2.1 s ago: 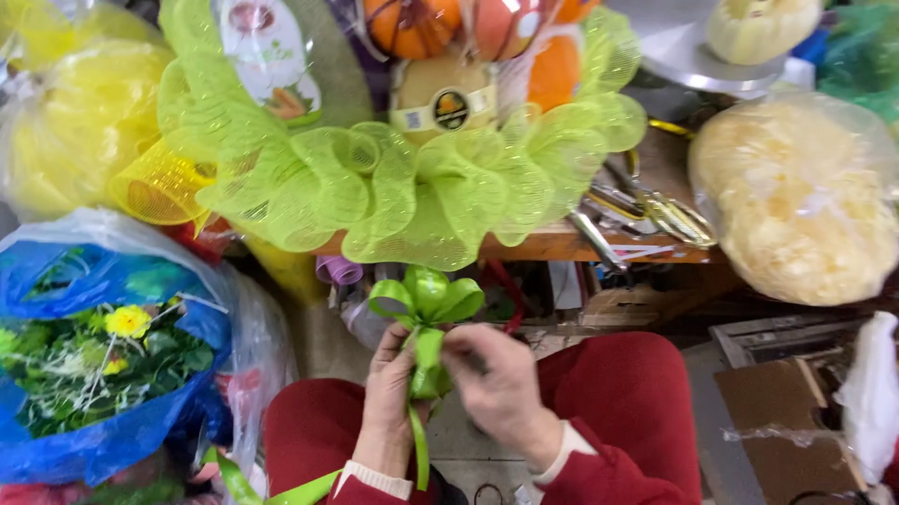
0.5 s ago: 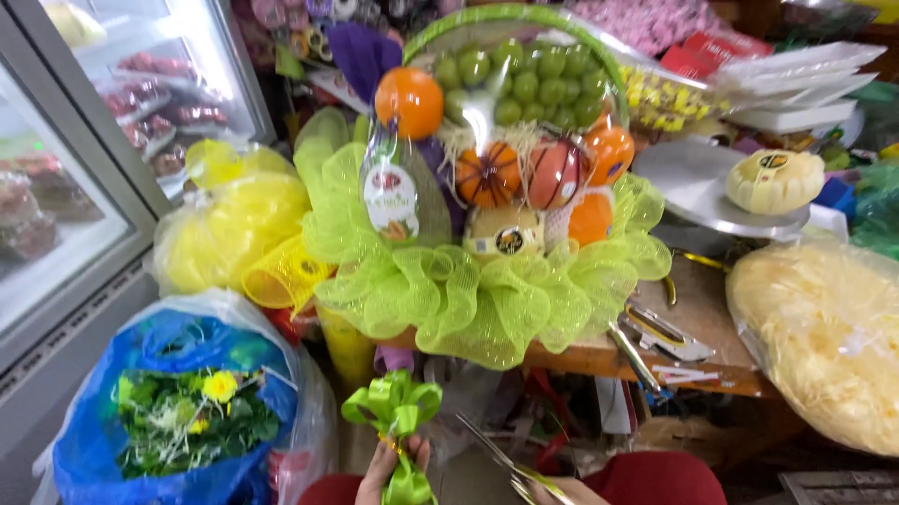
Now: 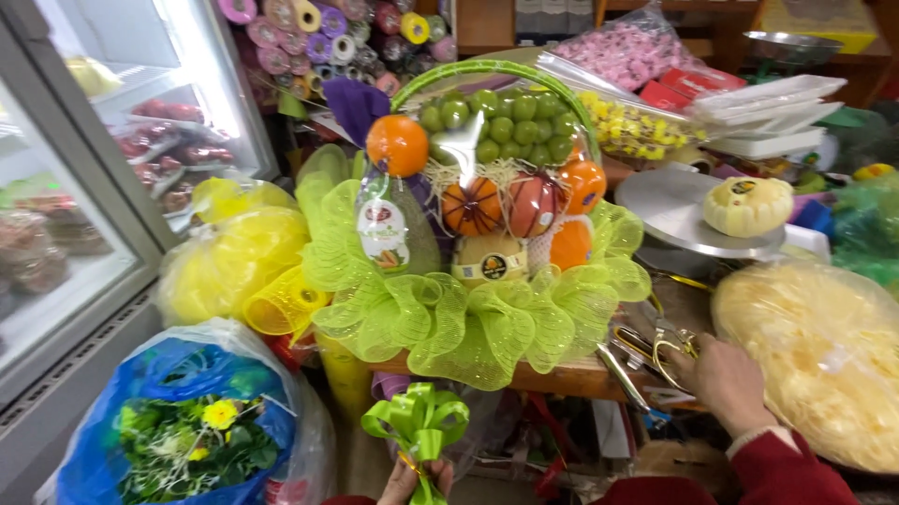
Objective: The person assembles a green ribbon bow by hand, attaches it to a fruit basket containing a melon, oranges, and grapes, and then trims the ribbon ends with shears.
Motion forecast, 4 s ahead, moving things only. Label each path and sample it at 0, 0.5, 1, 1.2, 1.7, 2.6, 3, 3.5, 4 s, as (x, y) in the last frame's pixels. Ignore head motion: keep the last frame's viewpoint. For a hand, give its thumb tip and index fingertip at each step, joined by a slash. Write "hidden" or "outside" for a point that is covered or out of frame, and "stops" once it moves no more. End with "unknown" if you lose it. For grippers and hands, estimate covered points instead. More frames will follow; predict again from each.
green satin ribbon bow: (417, 435) (438, 459) (396, 501) (405, 503) (436, 504) (440, 491) (432, 494) (448, 491) (451, 487)
gold twist tie: (409, 462) (425, 492) (461, 504) outside (383, 470) outside outside (450, 494) outside
left hand: (410, 466)/(419, 446) (422, 485)/(433, 482) outside/(387, 502) outside outside (432, 504)/outside outside (443, 495)/(437, 479) (436, 482)/(435, 471)
right hand: (662, 348)/(697, 359) (493, 469)/(479, 473) (507, 503)/outside outside (463, 502)/(462, 492) outside outside (474, 504)/(465, 497) outside/(461, 504)

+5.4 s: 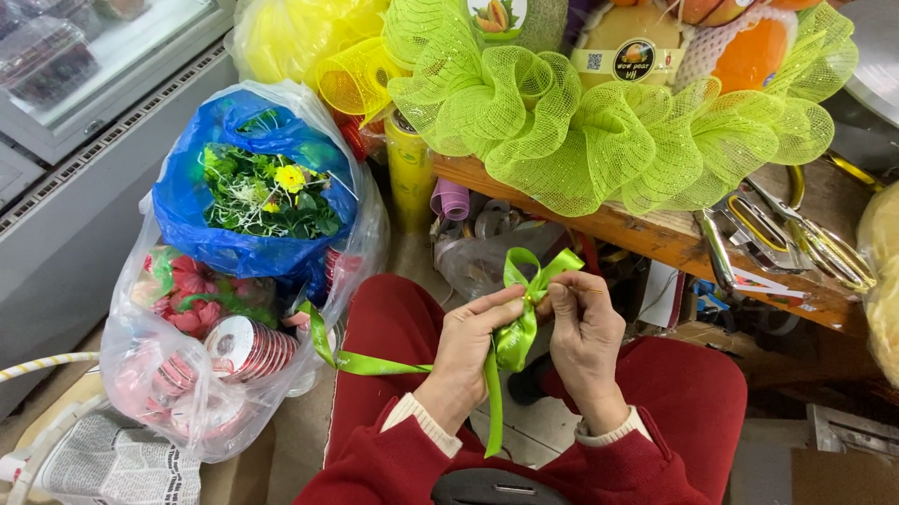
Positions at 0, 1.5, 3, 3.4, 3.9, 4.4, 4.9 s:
green satin ribbon bow: (527, 299) (529, 300) (541, 329) (532, 318) (545, 324) (519, 308) (475, 358)
gold twist tie: (531, 299) (536, 306) (546, 343) (533, 323) (545, 330) (520, 314) (502, 332)
left hand: (524, 302)/(520, 288) (527, 311)/(523, 303) (528, 340)/(526, 350) (527, 331)/(520, 332) (536, 337)/(535, 335) (513, 324)/(510, 315) (477, 360)/(473, 350)
right hand: (558, 283)/(554, 281) (548, 339)/(561, 316) (552, 344)/(543, 345) (550, 363)/(559, 330) (562, 340)/(537, 327) (545, 346)/(548, 324) (572, 316)/(566, 311)

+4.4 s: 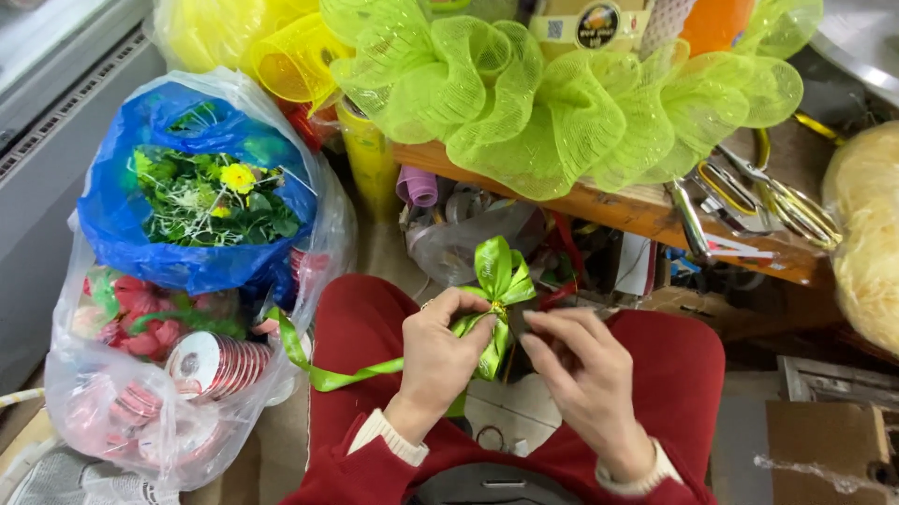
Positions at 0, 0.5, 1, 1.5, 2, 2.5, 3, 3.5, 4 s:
green satin ribbon bow: (497, 302) (457, 350) (472, 344) (460, 346) (430, 289) (446, 284) (490, 302) (468, 276) (490, 281)
gold twist tie: (499, 309) (482, 326) (470, 337) (461, 347) (435, 289) (447, 283) hidden hidden hidden
left hand: (492, 319)/(489, 310) (460, 352)/(455, 343) (464, 335)/(463, 335) (450, 346)/(451, 340) (430, 302)/(421, 291) (434, 288)/(426, 279) (478, 328)/(416, 259) (432, 250)/(390, 222) (439, 264)/(366, 184)
right hand: (527, 340)/(529, 318) (552, 299)/(546, 294) (599, 313)/(598, 312) (587, 296)/(587, 291) (562, 282)/(567, 297) (494, 285)/(481, 280) (510, 285)/(506, 262) (520, 242)/(514, 231) (510, 230)/(507, 235)

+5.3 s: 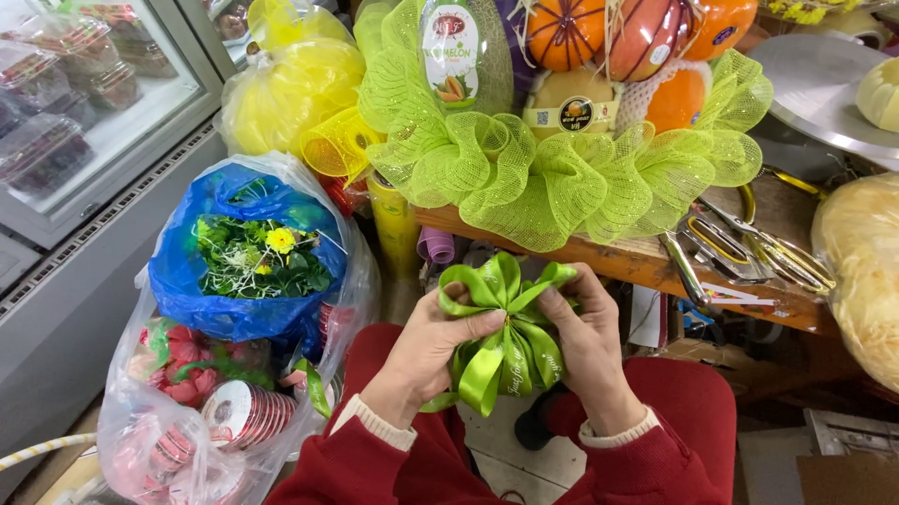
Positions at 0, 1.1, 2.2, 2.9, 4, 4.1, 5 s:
green satin ribbon bow: (506, 325) (504, 314) (523, 303) (514, 285) (509, 285) (503, 287) (517, 310)
left hand: (518, 318)/(499, 297) (529, 328)/(512, 295) (513, 333)/(470, 274) (520, 336)/(506, 295) (520, 346)/(501, 291) (524, 344)/(499, 288) (505, 365)/(498, 311)
right hand: (539, 281)/(540, 279) (536, 332)/(535, 287) (521, 300)/(530, 292) (517, 317)/(534, 263) (521, 315)/(538, 255) (512, 318)/(527, 260) (521, 333)/(526, 274)

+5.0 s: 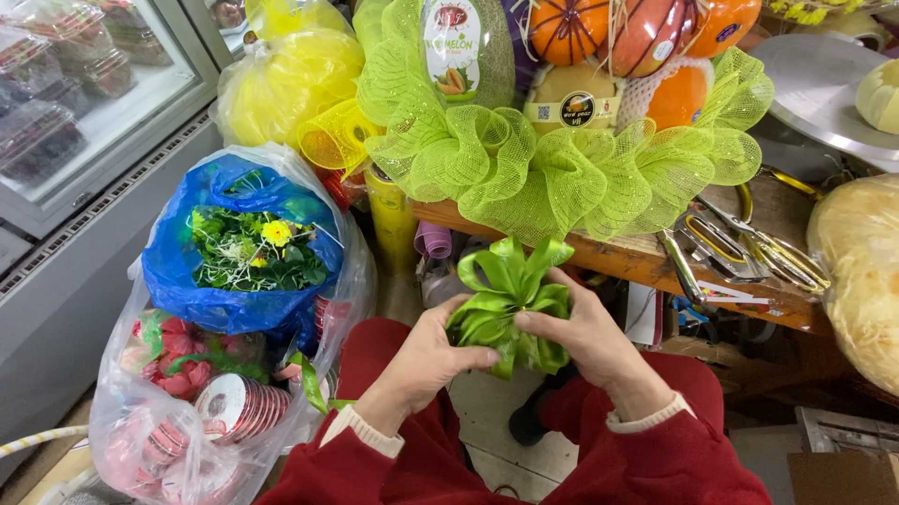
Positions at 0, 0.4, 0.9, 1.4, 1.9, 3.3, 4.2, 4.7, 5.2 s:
green satin ribbon bow: (514, 304) (497, 331) (505, 335) (501, 335) (499, 333) (523, 321) (556, 275) outside (657, 167)
left hand: (502, 359)/(495, 305) (486, 349)/(483, 312) (509, 335)/(500, 309) (511, 330)/(492, 302) (503, 317)/(496, 313) (503, 336)/(490, 297) (456, 331)/(472, 323) outside (642, 199)/(634, 142)
right hand: (517, 328)/(524, 269) (488, 342)/(496, 312) (508, 312)/(512, 251) (513, 289)/(519, 287) (510, 301)/(509, 286) (550, 301)/(559, 268) (597, 256)/(604, 223) outside (719, 136)/(709, 91)

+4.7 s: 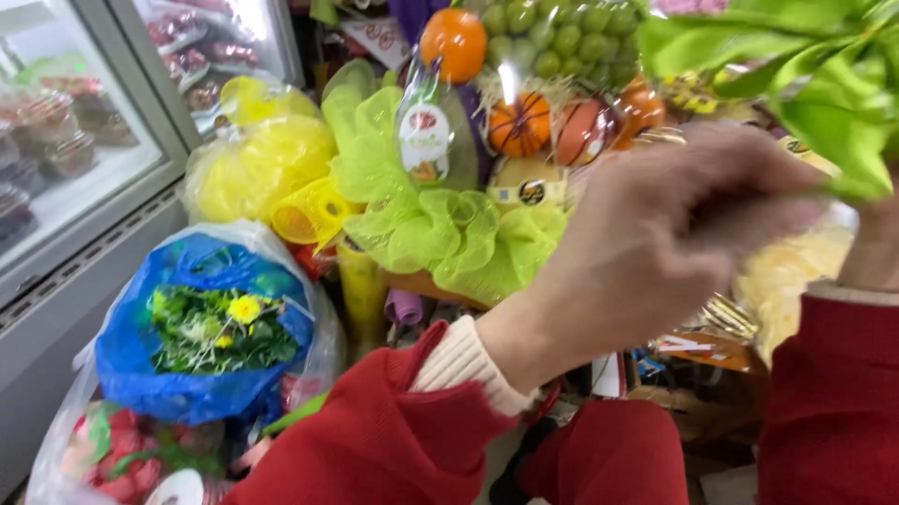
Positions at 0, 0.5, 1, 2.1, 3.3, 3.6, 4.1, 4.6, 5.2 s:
green satin ribbon bow: (801, 63) (597, 241) (541, 297) (524, 342) (522, 360) (525, 373) (611, 405) (717, 444) (591, 431)
left hand: (752, 231)/(770, 193) (589, 269)/(577, 221) (536, 308)/(529, 288) (532, 348)/(525, 324) (523, 363)/(518, 344) (526, 373)/(523, 349) unknown
right hand: (885, 79)/(843, 42) (640, 215)/(628, 181) (583, 319)/(574, 307) (575, 337)/(581, 334) (566, 346)/(575, 358) (592, 335)/(568, 338) unknown

